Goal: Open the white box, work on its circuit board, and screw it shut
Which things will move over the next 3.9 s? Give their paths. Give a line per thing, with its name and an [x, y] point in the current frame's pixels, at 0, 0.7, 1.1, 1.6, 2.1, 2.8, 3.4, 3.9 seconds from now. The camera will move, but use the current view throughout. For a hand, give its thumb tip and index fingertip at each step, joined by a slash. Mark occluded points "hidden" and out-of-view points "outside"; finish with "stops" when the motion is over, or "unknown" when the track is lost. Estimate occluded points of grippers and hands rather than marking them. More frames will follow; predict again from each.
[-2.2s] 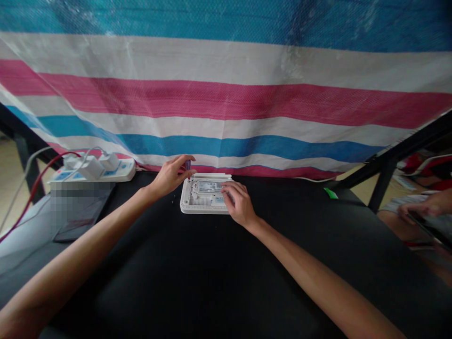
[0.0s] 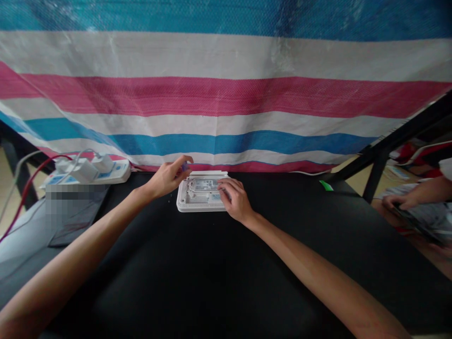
purple-handled screwdriver: [186, 169] [185, 164] [200, 180] [213, 181] [232, 178] [240, 195] [216, 194] [208, 183]
left hand: [191, 171]/[193, 164] [195, 169]/[186, 158] [210, 182]/[200, 177] [204, 175]/[210, 166] [209, 189]/[209, 171] [201, 212]/[206, 180] [213, 198]/[210, 196] [202, 184]/[205, 183]
right hand: [221, 191]/[216, 191] [219, 191]/[215, 190] [207, 198]/[217, 212] [218, 187]/[220, 198] [233, 181]/[233, 187] [235, 192]/[242, 205] [218, 196]/[224, 207] [235, 164]/[234, 170]

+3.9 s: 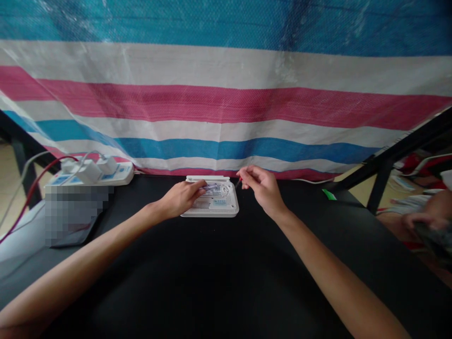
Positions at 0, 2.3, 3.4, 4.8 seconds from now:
purple-handled screwdriver: [210, 188] [215, 185] [229, 199] [269, 202]
left hand: [204, 189]/[207, 188] [207, 191]/[208, 192] [221, 198]/[220, 184] [226, 218]/[228, 185]

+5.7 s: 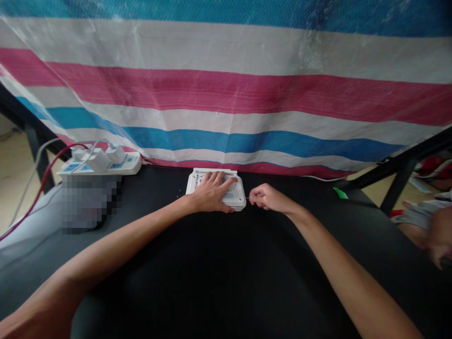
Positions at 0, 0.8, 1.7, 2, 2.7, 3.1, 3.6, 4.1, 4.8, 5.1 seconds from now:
white box lid: [216, 190] [216, 189] [218, 186] [218, 184] [217, 183] [220, 168] [220, 170] [218, 166] stops
left hand: [232, 211]/[236, 179] [227, 210]/[233, 177] [224, 207]/[236, 177] [223, 206]/[235, 175] [213, 203]/[228, 172] [198, 168]/[201, 167] [202, 162]/[207, 159] [203, 157]/[209, 155] [216, 171]/[220, 151] [219, 172]/[221, 152]
right hand: [250, 199]/[253, 205] [252, 199]/[254, 206] [246, 184]/[243, 188] [245, 185]/[244, 189] [244, 184]/[239, 178] [242, 175]/[245, 178] [240, 173]/[242, 177] [242, 171]/[244, 160] [228, 162]/[227, 160] [229, 162]/[225, 160]

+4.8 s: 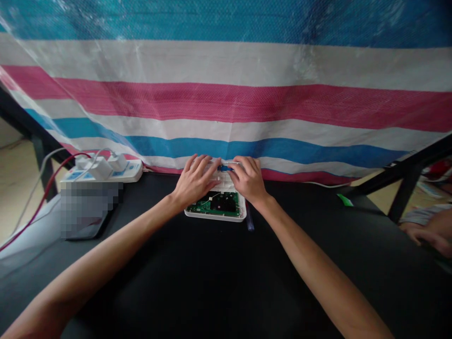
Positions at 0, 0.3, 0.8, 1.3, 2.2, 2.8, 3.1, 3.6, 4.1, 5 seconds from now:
white box lid: [219, 176] [218, 174] [218, 177] [217, 177] [219, 177] [218, 173] [216, 168] [221, 160] [217, 165] [219, 169]
blue connector with thin white cable: [225, 169] [225, 168] [226, 169] [225, 168] [227, 169] [224, 191] [219, 212] [219, 212] hidden hidden
left hand: [217, 179]/[220, 159] [219, 180]/[221, 160] [219, 181]/[222, 162] [221, 181]/[222, 161] [220, 179]/[221, 162] [218, 178]/[218, 159] [215, 174]/[214, 155] [219, 189]/[223, 183] [221, 222]/[229, 220] [208, 197]/[217, 194]
right hand: [228, 169]/[228, 167] [230, 170]/[225, 168] [232, 173]/[224, 168] [231, 171]/[227, 169] [234, 169]/[228, 167] [228, 190]/[226, 191] [238, 181]/[235, 175] [241, 164]/[243, 169] [237, 165]/[239, 168] [233, 212]/[226, 214]

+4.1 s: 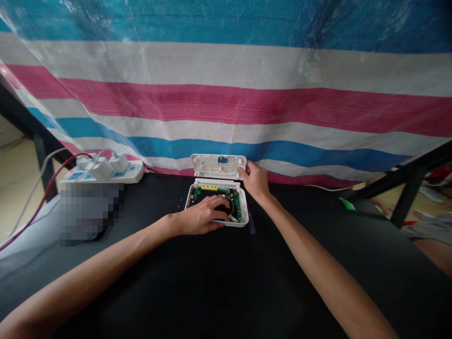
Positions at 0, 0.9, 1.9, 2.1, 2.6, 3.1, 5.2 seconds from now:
left hand: [222, 225]/[230, 223] [210, 199]/[218, 196] [219, 204]/[217, 203] [219, 205]/[217, 202] [215, 202]/[213, 201] [215, 199]/[214, 201] [208, 198]/[218, 199]
right hand: [238, 168]/[240, 170] [234, 214]/[227, 216] [231, 204]/[231, 205] [226, 208]/[227, 206] [226, 207]/[228, 209] [224, 204]/[225, 207] unknown

